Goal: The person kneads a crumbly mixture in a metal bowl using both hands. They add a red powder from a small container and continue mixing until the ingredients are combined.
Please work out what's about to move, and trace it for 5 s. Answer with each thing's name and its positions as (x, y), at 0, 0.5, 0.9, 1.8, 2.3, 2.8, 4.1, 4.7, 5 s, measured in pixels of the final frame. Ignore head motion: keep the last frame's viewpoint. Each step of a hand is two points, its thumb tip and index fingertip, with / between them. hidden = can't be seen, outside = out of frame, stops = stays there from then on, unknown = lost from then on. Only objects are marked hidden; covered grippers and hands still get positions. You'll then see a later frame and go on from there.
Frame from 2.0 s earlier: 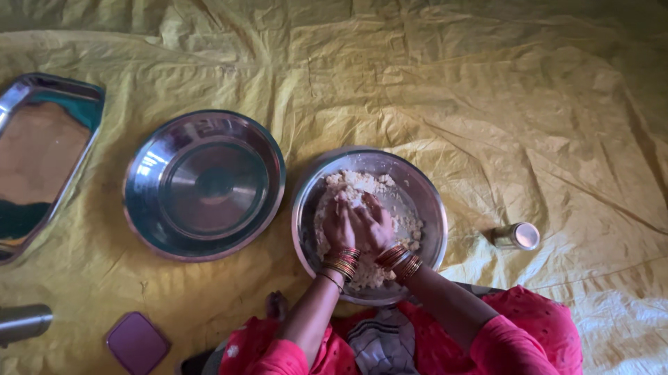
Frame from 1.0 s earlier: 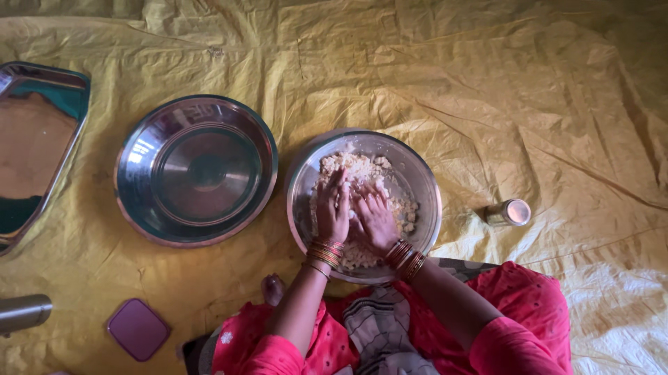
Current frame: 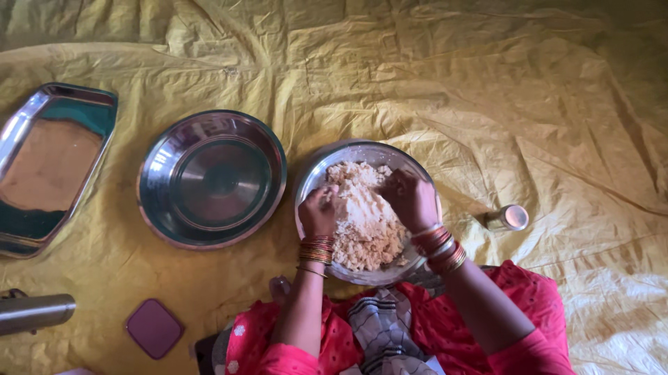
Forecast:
left hand: (333, 190)/(332, 189) (331, 183)/(334, 185) (357, 206)/(332, 192) (360, 218)/(322, 198) (338, 200)/(338, 189) (333, 197)/(336, 186) (348, 213)/(324, 207) (328, 206)/(329, 206) (329, 207)/(326, 204)
right hand: (382, 192)/(388, 187) (395, 183)/(401, 188) (393, 189)/(391, 179) (339, 181)/(334, 167) (344, 242)/(347, 215) (346, 236)/(340, 217) (390, 212)/(400, 210) (350, 238)/(354, 209) (363, 207)/(354, 194)

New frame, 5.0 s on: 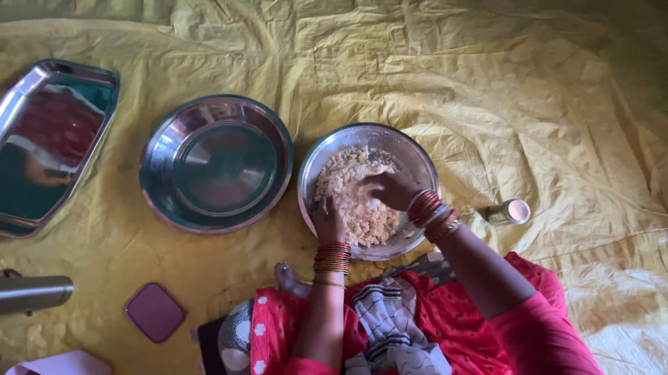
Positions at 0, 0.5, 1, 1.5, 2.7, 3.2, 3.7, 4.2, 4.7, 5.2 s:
left hand: (330, 195)/(327, 192) (306, 188)/(312, 185) (311, 185)/(312, 186) (329, 189)/(317, 183) (331, 191)/(327, 176) (325, 185)/(330, 172) (335, 182)/(337, 172) (336, 182)/(338, 173) (329, 183)/(313, 173) (349, 177)/(336, 173)
right hand: (366, 195)/(356, 182) (338, 237)/(333, 228) (399, 231)/(385, 220) (397, 226)/(395, 185) (339, 221)/(342, 192) (382, 189)/(378, 184) (381, 185)/(374, 179) (380, 183)/(380, 176) (393, 172)/(398, 163) (373, 183)/(378, 172)

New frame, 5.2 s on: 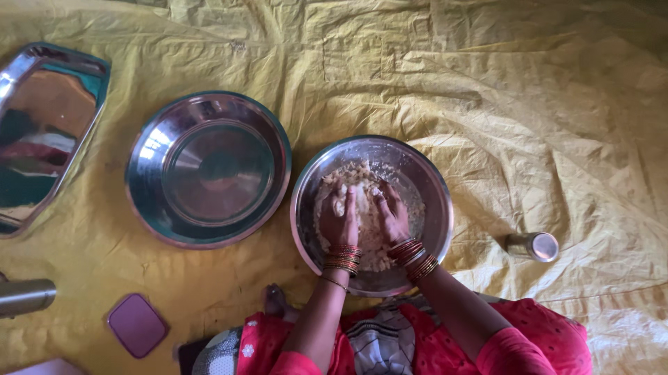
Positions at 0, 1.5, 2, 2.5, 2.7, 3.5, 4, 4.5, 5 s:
round steel mixing bowl: (372, 216) (377, 243) (372, 231) (378, 207) (376, 208) (370, 227) (374, 206) (373, 232) (369, 229)
crumbly pale dough: (366, 213) (373, 239) (369, 228) (371, 208) (370, 209) (367, 222) (371, 209) (366, 230) (364, 226)
left hand: (351, 190)/(338, 182) (373, 264)/(370, 196) (359, 231)/(362, 188) (353, 207)/(367, 169) (358, 226)/(365, 169) (346, 212)/(359, 185) (369, 237)/(363, 181) (350, 225)/(362, 177) (354, 245)/(350, 179)
right hand: (379, 195)/(387, 181) (381, 274)/(380, 217) (374, 239)/(372, 201) (385, 214)/(374, 183) (388, 214)/(375, 182) (378, 219)/(371, 178) (389, 222)/(382, 192) (366, 238)/(369, 197) (371, 209)/(379, 183)

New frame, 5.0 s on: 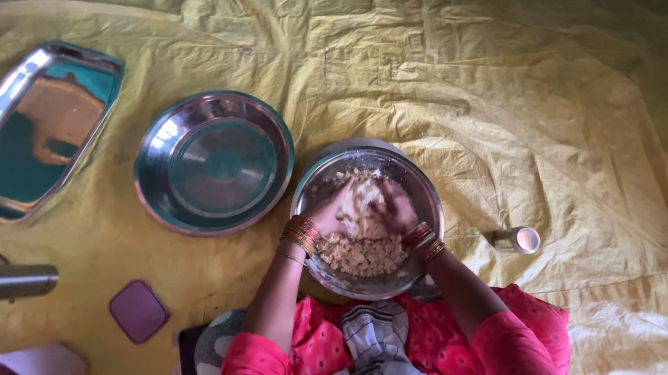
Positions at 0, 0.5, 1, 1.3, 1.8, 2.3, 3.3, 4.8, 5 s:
round steel mixing bowl: (367, 222) (370, 221) (370, 222) (366, 217) (371, 201) (360, 210) stops
crumbly pale dough: (362, 220) (364, 213) (364, 214) (362, 210) (369, 197) (362, 202) (365, 203) (365, 217) (364, 218)
left hand: (353, 236)/(351, 173) (347, 216)/(325, 179) (331, 189)/(334, 176) (325, 178)/(324, 179) (321, 174)/(328, 172) (331, 177)/(330, 171) (340, 172)/(341, 189) (368, 206)/(346, 173) (369, 207)/(348, 177)
right hand: (369, 204)/(376, 180) (366, 210)/(373, 181) (341, 237)/(341, 197) (331, 230)/(335, 191) (368, 173)/(368, 152) (344, 234)/(348, 201) (391, 192)/(389, 184) (396, 211)/(364, 183) (385, 198)/(365, 188)

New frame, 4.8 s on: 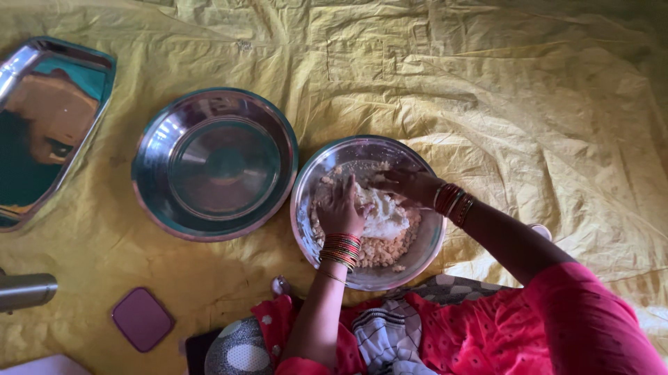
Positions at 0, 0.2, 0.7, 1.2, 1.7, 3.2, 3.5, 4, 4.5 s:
round steel mixing bowl: (368, 213) (368, 213) (368, 213) (368, 213) (368, 213) (365, 223) (368, 244) (365, 245) (365, 224)
crumbly pale dough: (371, 218) (369, 219) (364, 207) (370, 201) (366, 213) (364, 223) (365, 243) (363, 241) (364, 224)
left hand: (373, 207)/(350, 173) (374, 207)/(351, 176) (346, 181)/(342, 177) (350, 186)/(344, 173) (364, 187)/(362, 174) (362, 196)/(349, 202) (370, 233)/(355, 196) (351, 242)/(351, 212) (349, 207)/(346, 186)
right hand: (402, 211)/(368, 183) (390, 198)/(369, 188) (360, 233)/(360, 210) (341, 244)/(345, 220) (377, 199)/(380, 187) (363, 233)/(374, 201) (372, 266)/(371, 219) (366, 253)/(368, 213) (363, 207)/(360, 173)

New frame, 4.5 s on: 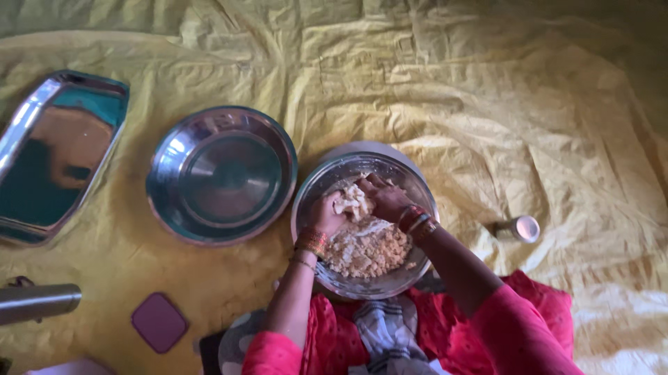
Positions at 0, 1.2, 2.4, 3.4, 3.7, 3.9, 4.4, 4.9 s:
crumbly pale dough: (363, 225) (369, 225) (366, 226) (362, 218) (361, 215) (362, 219) (371, 225) (366, 211)
left hand: (348, 210)/(345, 190) (350, 199)/(348, 196) (368, 233)/(335, 194) (356, 205)/(340, 183) (355, 206)/(346, 188) (349, 203)/(346, 186) (351, 206)/(347, 193) (366, 225)/(357, 181)
right hand: (362, 209)/(358, 177) (392, 178)/(393, 174) (411, 204)/(392, 188) (364, 223)/(365, 201) (338, 249)/(348, 212) (345, 249)/(348, 209) (375, 191)/(382, 182) (390, 237)/(398, 230)

